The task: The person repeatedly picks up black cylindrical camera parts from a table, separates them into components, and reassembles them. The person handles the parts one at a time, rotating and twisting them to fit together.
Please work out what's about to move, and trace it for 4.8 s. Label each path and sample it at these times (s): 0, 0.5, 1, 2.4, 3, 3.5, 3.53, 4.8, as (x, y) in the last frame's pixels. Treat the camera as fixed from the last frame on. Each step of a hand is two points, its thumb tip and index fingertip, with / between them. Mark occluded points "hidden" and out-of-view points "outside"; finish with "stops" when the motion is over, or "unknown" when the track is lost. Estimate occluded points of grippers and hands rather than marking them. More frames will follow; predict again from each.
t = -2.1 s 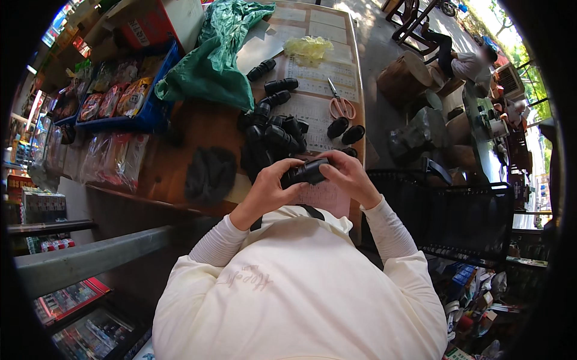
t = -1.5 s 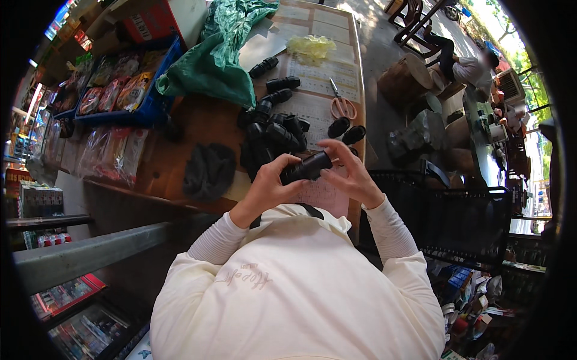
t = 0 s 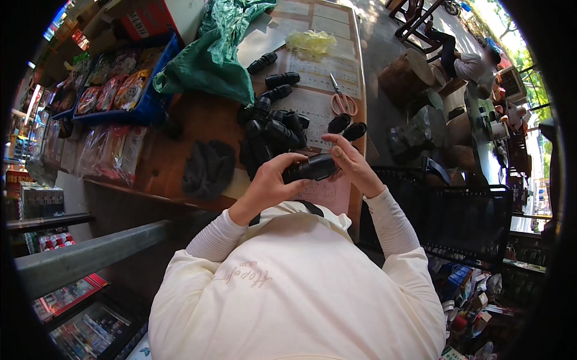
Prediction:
black cylindrical lens barrel: (296, 172) (291, 182) (296, 172) (295, 183) (288, 189) (283, 184) (283, 185) (299, 210)
black lens end ring: (323, 166) (318, 166) (323, 166) (325, 164) (316, 170) (327, 172) (323, 172) (310, 177)
left hand: (306, 181)/(305, 159) (300, 171)/(306, 172) (307, 181)/(307, 161) (293, 171)/(306, 166) (285, 171)/(308, 174) (279, 172)/(298, 171) (279, 172)/(298, 172) (307, 201)/(319, 181)
right hand: (332, 150)/(321, 144) (323, 171)/(316, 153) (330, 152)/(320, 148) (341, 165)/(330, 145) (330, 171)/(317, 153) (340, 170)/(319, 162) (337, 169)/(317, 162) (323, 169)/(304, 163)

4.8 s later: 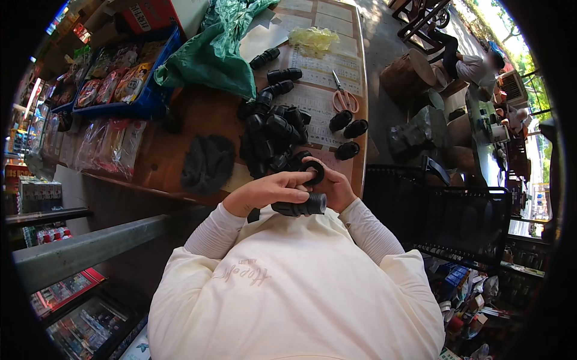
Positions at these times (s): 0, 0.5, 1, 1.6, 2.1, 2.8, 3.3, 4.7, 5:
black cylindrical lens barrel: (299, 205) (300, 205) (290, 179) (292, 178) (292, 179) (292, 184) (294, 182) stops
black lens end ring: (311, 173) (312, 171) (322, 164) (319, 171) (320, 173) (322, 173) (323, 173) (326, 179) (326, 179)
left hand: (308, 196)/(320, 176) (306, 197)/(317, 174) (294, 178)/(301, 168) (298, 177)/(304, 167) (299, 178)/(305, 168) (301, 175)/(308, 173) (303, 178)/(310, 171) (307, 183)/(315, 172) (308, 183)/(315, 172)
right hand: (324, 164)/(305, 158) (325, 162)/(307, 156) (336, 161)/(319, 145) (321, 181)/(317, 158) (330, 181)/(317, 160) (330, 181)/(320, 159) (331, 181)/(329, 166) (328, 190)/(323, 170) (327, 187)/(324, 167)

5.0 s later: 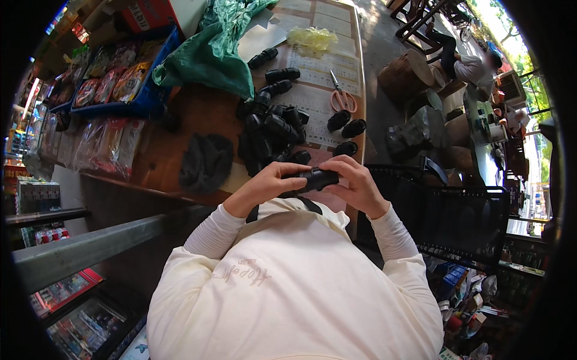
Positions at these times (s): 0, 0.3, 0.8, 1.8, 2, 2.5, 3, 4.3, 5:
left hand: (306, 182)/(313, 172) (309, 185)/(316, 172) (310, 184)/(319, 169) (312, 186)/(322, 173) (311, 185)/(321, 173) (312, 185)/(321, 175) (313, 185)/(323, 175) (315, 187)/(320, 161) (308, 187)/(310, 162)
right hand: (325, 186)/(323, 166) (327, 187)/(325, 164) (336, 180)/(337, 175) (337, 184)/(341, 172) (340, 181)/(339, 167) (334, 182)/(337, 170) (337, 181)/(338, 168) (326, 180)/(331, 163) (332, 173)/(333, 165)

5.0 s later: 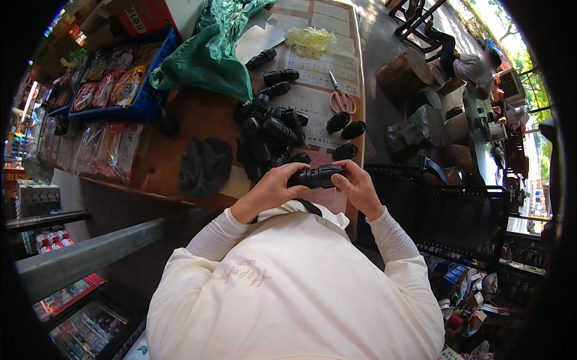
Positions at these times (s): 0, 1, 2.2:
black cylindrical lens barrel: (302, 178) (330, 144) hidden
black lens end ring: (331, 175) (333, 135) hidden
black cylindrical lens assembly: (279, 131) (279, 131) (292, 116)
left hand: (307, 191)/(309, 165) (270, 153)/(266, 133) (298, 134)/(286, 111)
right hand: (331, 177)/(332, 168) (330, 138)/(341, 130) (302, 103)/(309, 99)

